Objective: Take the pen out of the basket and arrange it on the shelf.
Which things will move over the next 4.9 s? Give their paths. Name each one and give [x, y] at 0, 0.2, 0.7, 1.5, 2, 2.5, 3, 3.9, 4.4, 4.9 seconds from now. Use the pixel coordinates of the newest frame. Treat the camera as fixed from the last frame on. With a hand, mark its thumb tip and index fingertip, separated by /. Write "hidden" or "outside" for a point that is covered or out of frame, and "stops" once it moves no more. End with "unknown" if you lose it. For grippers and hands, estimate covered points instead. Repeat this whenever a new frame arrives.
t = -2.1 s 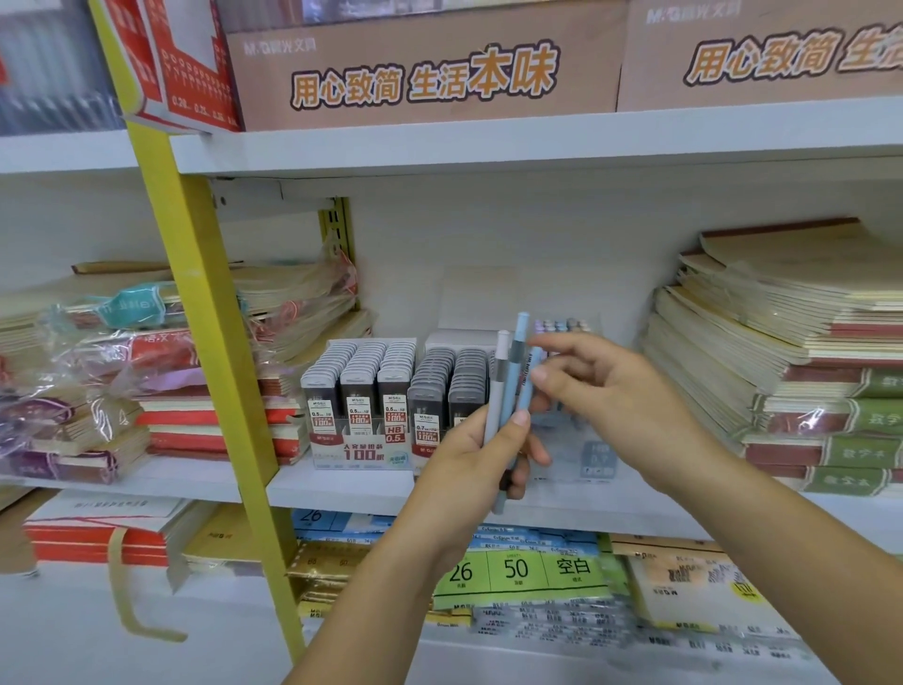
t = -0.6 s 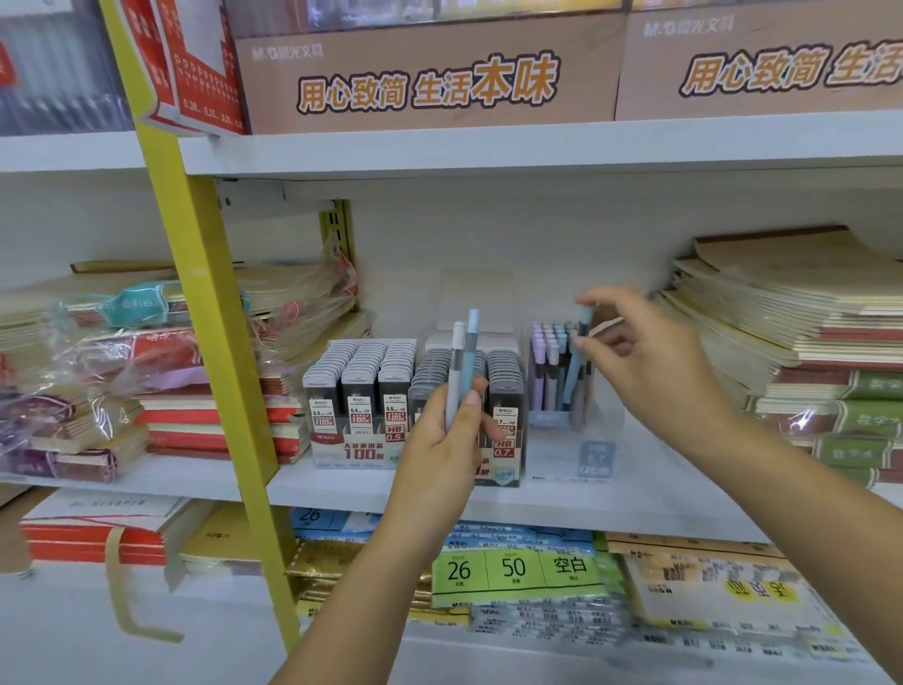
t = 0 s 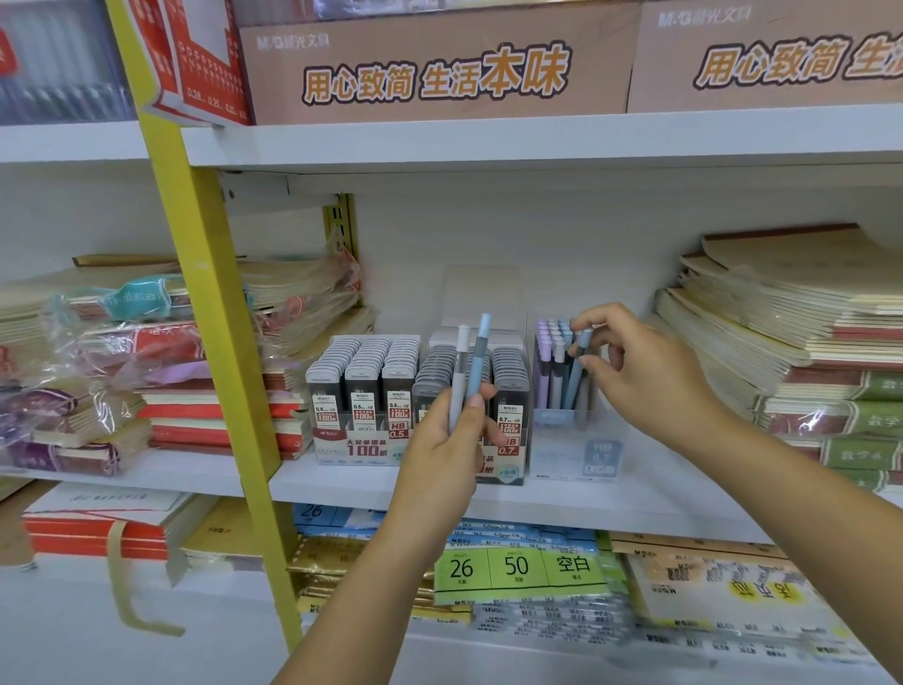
light blue pen: [477, 367] [478, 366] [479, 367] [525, 372] [583, 365] [576, 380] [570, 383] hidden hidden hidden
pale grey pen: [457, 386] [457, 385] [457, 384] [496, 392] [500, 398] [500, 397] [510, 394] [598, 372] [574, 379] [586, 373]
left hand: [473, 392]/[497, 383] [473, 392]/[498, 384] [473, 393]/[500, 386] [516, 397]/[543, 391] [496, 409]/[517, 419] [496, 411]/[516, 411] [502, 410]/[524, 403] [529, 432]/[529, 401] [525, 430]/[528, 406] [520, 432]/[525, 401]
right hand: [585, 354]/[575, 325] [578, 352]/[569, 321] [573, 340]/[563, 312] [542, 338]/[534, 306] [587, 335]/[577, 310] [566, 358]/[580, 333] [580, 349]/[577, 336] [604, 344]/[620, 324] [565, 358]/[582, 342] [585, 383]/[577, 339]

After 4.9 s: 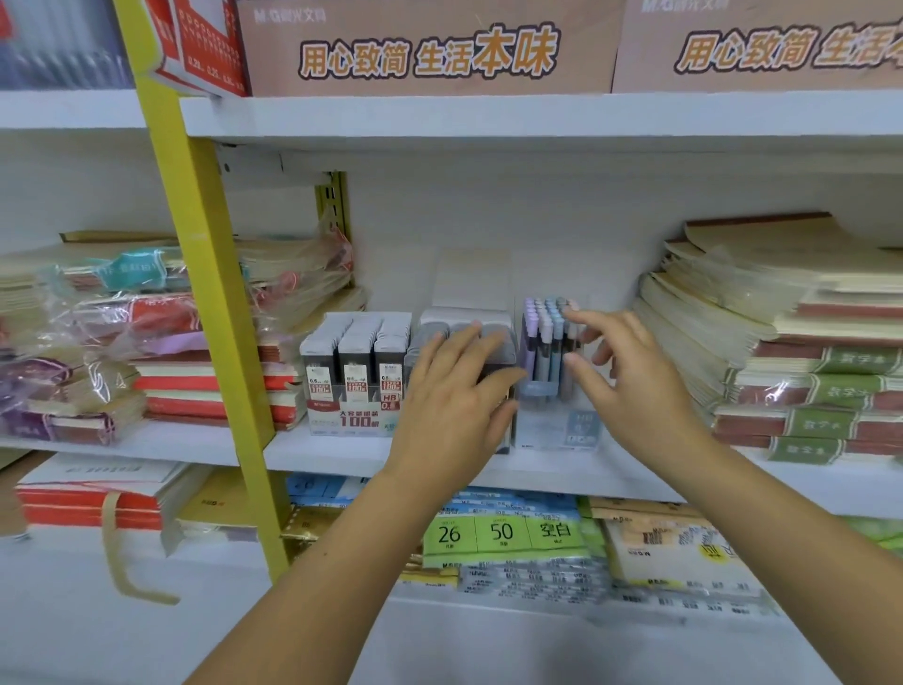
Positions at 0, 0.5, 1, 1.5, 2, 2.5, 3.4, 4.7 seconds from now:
pale pink pen: hidden outside outside outside outside outside outside [518, 634]
purple pen: hidden outside outside outside outside outside outside [517, 653]
pale pink pen: hidden outside outside outside outside outside outside [437, 643]
pale grey pen: hidden outside outside outside outside outside outside [425, 643]
left hand: [507, 403]/[511, 374] outside outside outside outside outside outside [448, 665]/[437, 679]
right hand: [568, 356]/[562, 314] outside outside outside outside outside outside [530, 631]/[526, 628]

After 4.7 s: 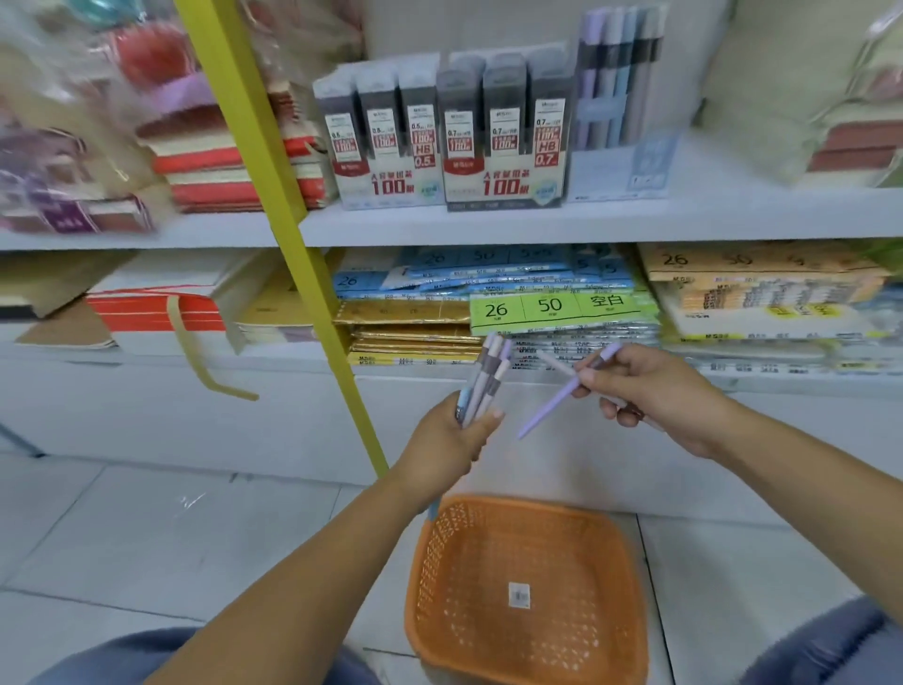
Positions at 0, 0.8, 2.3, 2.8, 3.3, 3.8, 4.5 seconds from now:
pale pink pen: [570, 370] [572, 349] [692, 12] [678, 30] hidden hidden hidden
purple pen: [567, 391] [519, 294] [574, 56] [577, 58] [604, 55] outside [603, 40]
purple pen: hidden [510, 293] [573, 49] [581, 47] [590, 45] [554, 62] [526, 74]
pale pink pen: hidden hidden hidden hidden hidden [537, 85] [512, 95]
pale pink pen: [490, 391] [499, 303] [552, 82] [555, 81] [563, 80] [517, 91] [496, 103]
pale grey pen: hidden [493, 285] [547, 36] [550, 38] [558, 32] [532, 41] [507, 54]
light blue pen: [449, 449] [469, 362] [533, 117] [536, 115] [535, 122] [507, 168] [485, 174]
left hand: [501, 406]/[491, 417] [530, 332]/[522, 329] [590, 97]/[577, 105] [587, 90]/[580, 109] [601, 102]/[590, 101] [549, 102]/[558, 118] [527, 110]/[530, 134]
right hand: [581, 375]/[576, 375] [582, 360]/[572, 343] outside [675, 18]/outside outside outside [599, 24]/outside

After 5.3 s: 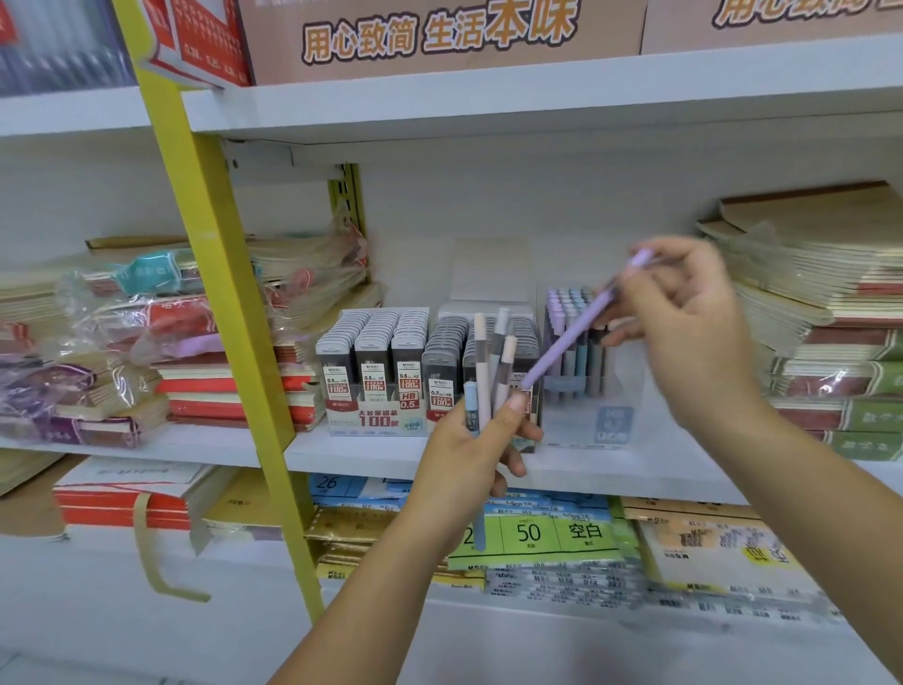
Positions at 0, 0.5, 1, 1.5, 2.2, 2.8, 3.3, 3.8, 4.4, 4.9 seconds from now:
purple pen: [584, 321] [565, 349] [557, 365] [558, 369] [558, 369] [558, 369] hidden hidden hidden hidden
pale pink pen: [502, 380] [494, 386] [497, 389] [519, 389] [645, 325] [624, 356] [606, 350] hidden hidden hidden
pale pink pen: [483, 373] [474, 376] [471, 378] [483, 376] [491, 384] [499, 376] [535, 391] [645, 318] [625, 365] [613, 364]
pale grey pen: hidden hidden hidden [506, 383] [509, 387] hidden hidden [528, 383] [530, 394] [529, 396]
pale grey pen: [494, 359] [484, 363] [482, 366] [499, 367] [505, 379] [510, 377] [522, 387] stops
light blue pen: [474, 459] [463, 463] [461, 466] [473, 465] [476, 470] [483, 471] [494, 471] [492, 478] stops
left hand: [518, 393]/[521, 402] [507, 400]/[500, 422] [508, 402]/[503, 423] [523, 404]/[532, 411] [521, 404]/[523, 425] [518, 431]/[537, 408] [549, 429]/[552, 437] [523, 403]/[549, 414] [522, 410]/[548, 413] [520, 412]/[546, 417]
right hand: [626, 268]/[628, 252] [571, 317]/[564, 305] [553, 345]/[557, 327] [567, 324]/[560, 314] [658, 293]/[655, 278] [624, 328]/[631, 305] [613, 332]/[612, 318] [695, 267]/[702, 250] [625, 335]/[617, 323] [613, 333]/[617, 320]

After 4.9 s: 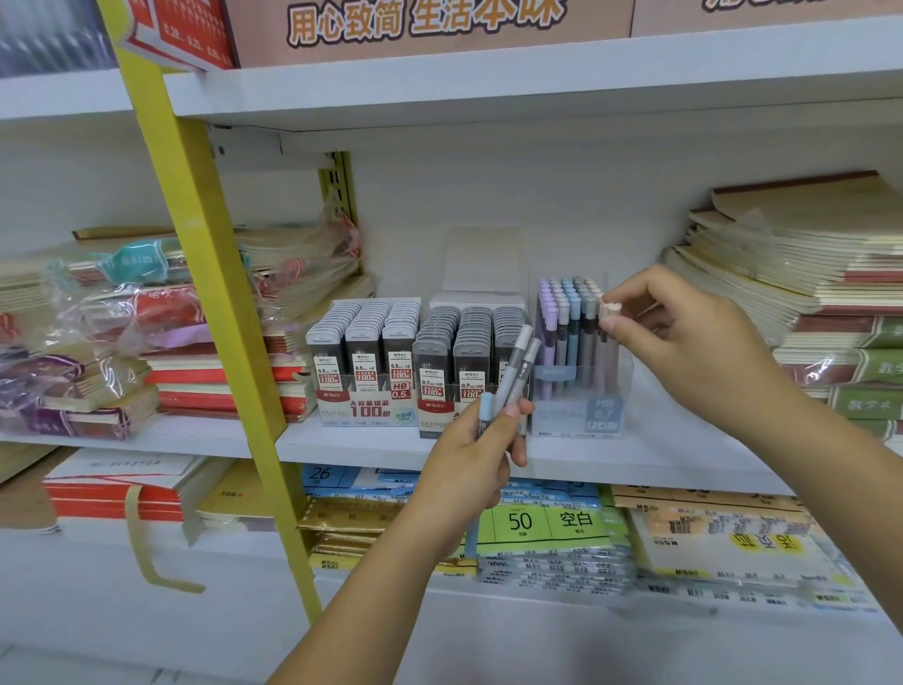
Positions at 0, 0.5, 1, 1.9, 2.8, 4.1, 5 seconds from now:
pale grey pen: [519, 384] [519, 382] [526, 377] [578, 344] [592, 346] hidden hidden
pale grey pen: [508, 377] [508, 373] [514, 370] [494, 374] [498, 374] [592, 316] [570, 345]
left hand: [510, 400]/[536, 405] [510, 398]/[536, 402] [518, 395]/[546, 396] [497, 398]/[525, 409] [502, 400]/[528, 410] [512, 425]/[531, 408] [499, 410]/[525, 415]
right hand: [603, 321]/[606, 308] [603, 309]/[605, 288] [627, 317]/[626, 293] [580, 318]/[583, 296] [586, 311]/[595, 282] [608, 274]/[629, 249] [567, 312]/[570, 295]

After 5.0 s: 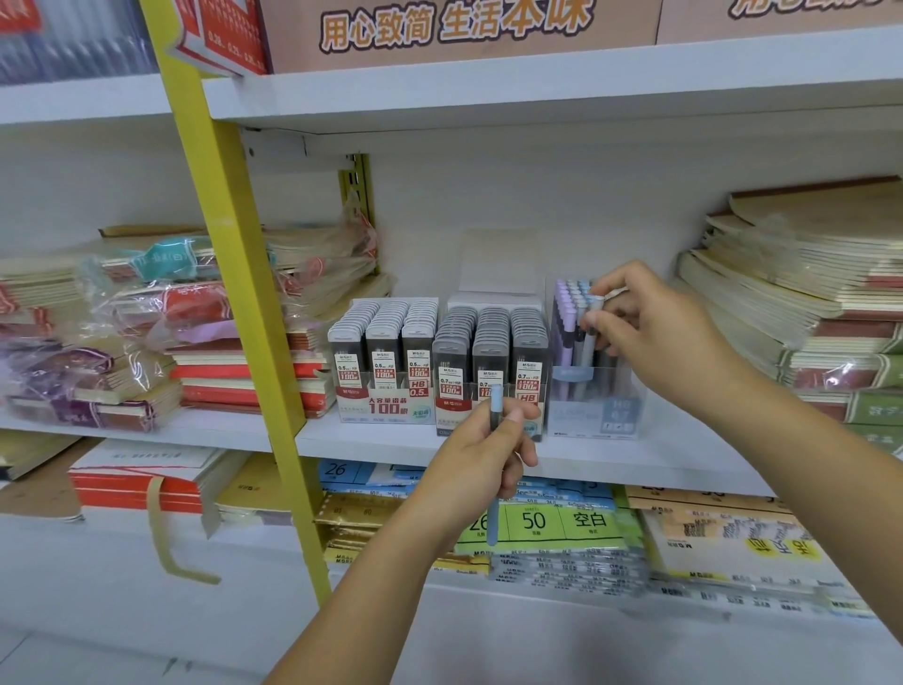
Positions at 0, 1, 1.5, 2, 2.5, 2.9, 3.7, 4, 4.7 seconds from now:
light blue pen: [494, 465] [601, 375] [616, 342] [603, 347] [596, 356] hidden hidden hidden hidden
left hand: [517, 409]/[542, 414] [568, 426]/[587, 419] [554, 397]/[557, 356] [546, 397]/[553, 357] [548, 397]/[555, 359] [509, 343]/[506, 303] [475, 333]/[474, 303] [404, 331]/[407, 303] [413, 333]/[421, 303]
right hand: [586, 313]/[589, 296] [637, 322]/[632, 315] [626, 315]/[626, 296] [598, 322]/[609, 301] [594, 329]/[602, 310] [545, 315]/[542, 266] [547, 313]/[548, 272] [446, 346]/[447, 300] [446, 334]/[445, 302]

